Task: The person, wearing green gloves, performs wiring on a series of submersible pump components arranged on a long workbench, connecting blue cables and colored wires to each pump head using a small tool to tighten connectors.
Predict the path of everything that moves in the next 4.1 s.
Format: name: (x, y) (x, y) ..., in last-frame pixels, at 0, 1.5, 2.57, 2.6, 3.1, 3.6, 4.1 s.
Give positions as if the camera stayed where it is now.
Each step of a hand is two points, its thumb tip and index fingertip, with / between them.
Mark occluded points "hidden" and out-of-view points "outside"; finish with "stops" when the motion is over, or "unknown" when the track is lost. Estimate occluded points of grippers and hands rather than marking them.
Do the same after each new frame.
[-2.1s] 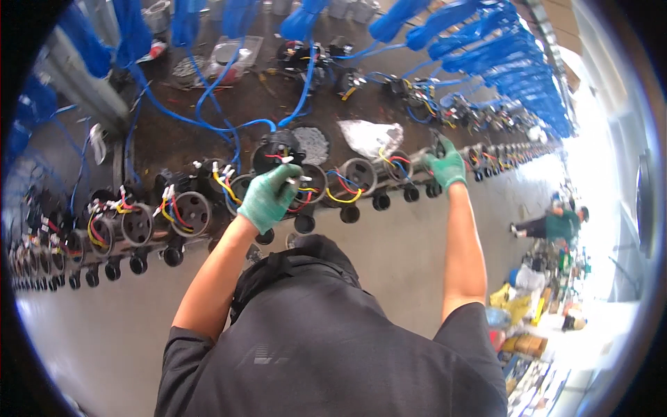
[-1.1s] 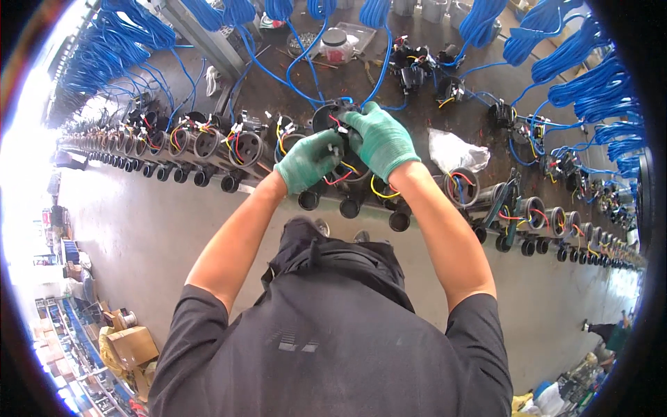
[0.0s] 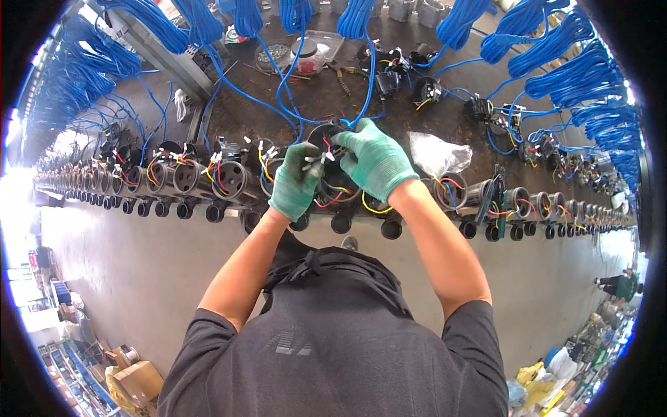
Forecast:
black pump cap with blue cable: (328, 143) (341, 156) (337, 157) (337, 157) (335, 160) (340, 160) (328, 142)
left hand: (322, 167)/(315, 150) (328, 154)/(340, 141) (320, 165)/(331, 152) (320, 166)/(332, 152) (324, 168)/(335, 152) (332, 171)/(340, 158) (327, 153)/(335, 141)
right hand: (352, 157)/(338, 139) (353, 173)/(339, 148) (344, 173)/(337, 154) (342, 171)/(335, 154) (341, 175)/(341, 163) (361, 166)/(360, 155) (330, 148)/(332, 143)

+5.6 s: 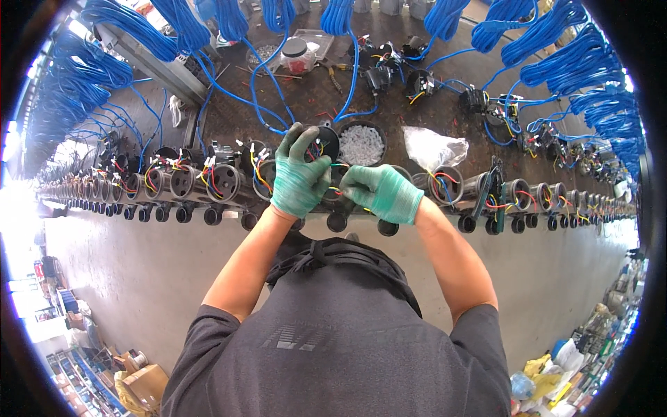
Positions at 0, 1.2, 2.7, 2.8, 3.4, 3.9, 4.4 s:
right hand: (350, 192)/(345, 188) (340, 175)/(343, 176) (343, 178)/(346, 175) (342, 173)/(341, 183) (346, 182)/(346, 174) (370, 135)/(368, 133) (368, 150)/(364, 149)

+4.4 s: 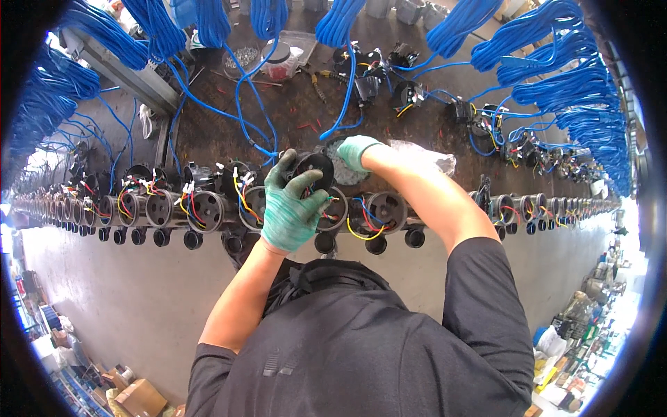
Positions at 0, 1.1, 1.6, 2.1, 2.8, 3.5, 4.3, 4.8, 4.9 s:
green-handled crimping pliers: (484, 194) (484, 194) (484, 194) (493, 206) (379, 223) (353, 217) (421, 196) (503, 201) (504, 200)
black pump cap with blue cable: (312, 173) (308, 173) (310, 173) (303, 171) (306, 170) (308, 171) (302, 169) (300, 159) (300, 161)
small white wire connector: hidden (342, 199) (328, 196) (321, 198) (325, 196) (325, 197) (318, 192) (316, 179) (316, 179)
left hand: (321, 202)/(322, 198) (316, 202)/(320, 197) (317, 202)/(320, 196) (314, 199)/(317, 196) (315, 199)/(318, 196) (311, 201)/(318, 196) (313, 193)/(314, 190) (311, 187)/(310, 173) (310, 186)/(308, 172)
right hand: (352, 163)/(348, 161) (344, 204)/(344, 195) (330, 198)/(331, 196) (465, 199)/(483, 182) (386, 242)/(385, 195) (358, 242)/(353, 192) (405, 219)/(409, 166) (495, 203)/(509, 189) (494, 205)/(509, 190)

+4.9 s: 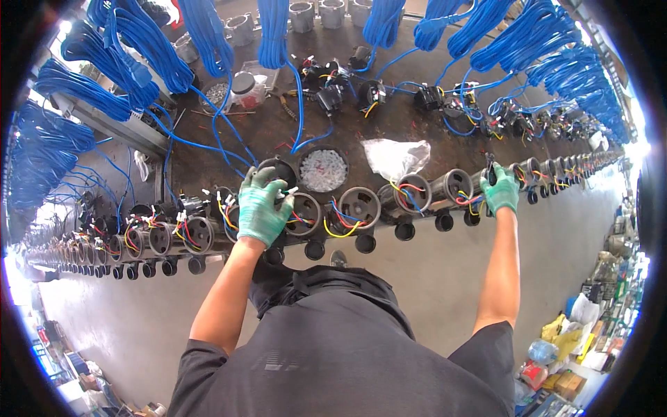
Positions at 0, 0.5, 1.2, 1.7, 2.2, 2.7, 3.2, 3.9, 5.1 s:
black pump cap with blue cable: (329, 98) (329, 98) (304, 135) (280, 171) (365, 159) (299, 161) (281, 176) (307, 170) (301, 176)
black bowl of white wire connectors: (322, 170) (322, 170) (322, 170) (322, 170) (322, 170) (322, 170) (322, 170) (384, 153) (385, 152)
white plastic bag: (396, 157) (396, 157) (396, 157) (396, 157) (396, 157) (396, 157) (396, 157) (422, 167) (430, 157)
left hand: (289, 199)/(284, 185) (289, 196)/(280, 183) (272, 108)/(275, 98) (165, 43)/(200, 40) (175, 67)/(200, 65) (300, 218)/(266, 141) (267, 183)/(256, 158) (300, 176)/(285, 151) (287, 178)/(276, 153)
right hand: (483, 181)/(495, 162) (327, 147)/(332, 126) (265, 97)/(254, 102) (309, 140)/(299, 146) (402, 161)/(407, 139) (284, 204)/(262, 195) (363, 154)/(347, 153) (408, 152)/(403, 150) (325, 215)/(325, 223)

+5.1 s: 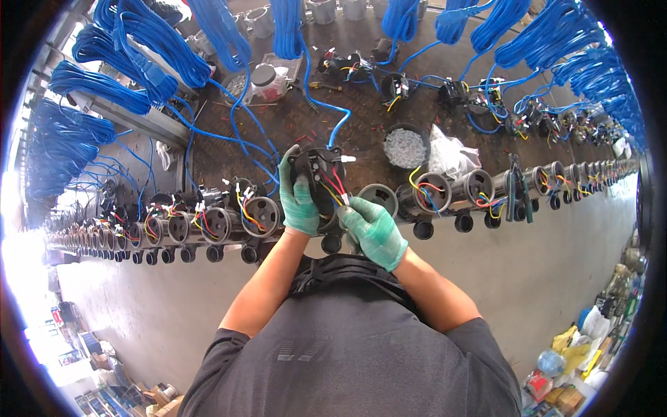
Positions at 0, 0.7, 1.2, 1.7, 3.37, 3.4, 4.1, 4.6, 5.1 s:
black pump cap with blue cable: (320, 170) (312, 164) (318, 163) (322, 162) (341, 158) stops
left hand: (304, 173)/(294, 147) (298, 170)/(293, 146) (295, 168)/(288, 147) (308, 166)/(296, 144) (357, 189)/(362, 182) (357, 190)/(362, 182) (356, 193)/(359, 184) (359, 199)/(365, 190) (358, 200)/(363, 191)
right hand: (341, 211)/(341, 219) (326, 209)/(324, 195) (365, 173)/(365, 175) (342, 200)/(349, 199) (367, 216)/(361, 214) (367, 216)/(362, 213) (373, 196)/(374, 190) (373, 199)/(367, 205) (372, 203)/(370, 195)

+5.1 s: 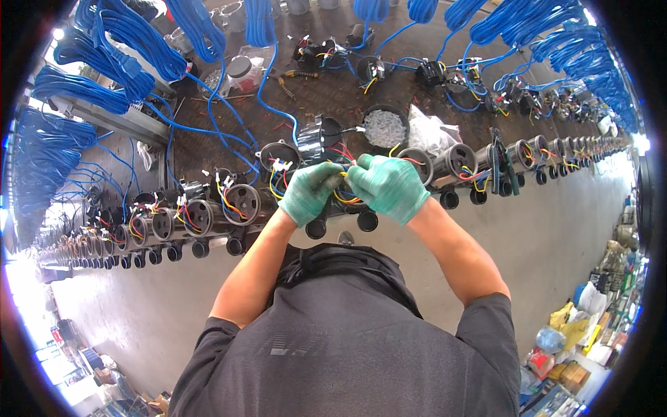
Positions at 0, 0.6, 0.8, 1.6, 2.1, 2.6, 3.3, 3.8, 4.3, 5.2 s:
green-handled crimping pliers: (500, 162) (500, 162) (500, 162) (500, 162) (500, 162) (500, 162) (500, 162) (500, 162) (499, 144) (357, 189)
right hand: (353, 182)/(350, 174) (354, 181)/(352, 170) (350, 176)/(351, 179) (354, 174)/(355, 165) (394, 140)/(389, 136) (386, 115)/(381, 112) (347, 171)/(349, 164) (455, 139)/(460, 133) (489, 169)/(507, 130) (367, 212)/(361, 165)

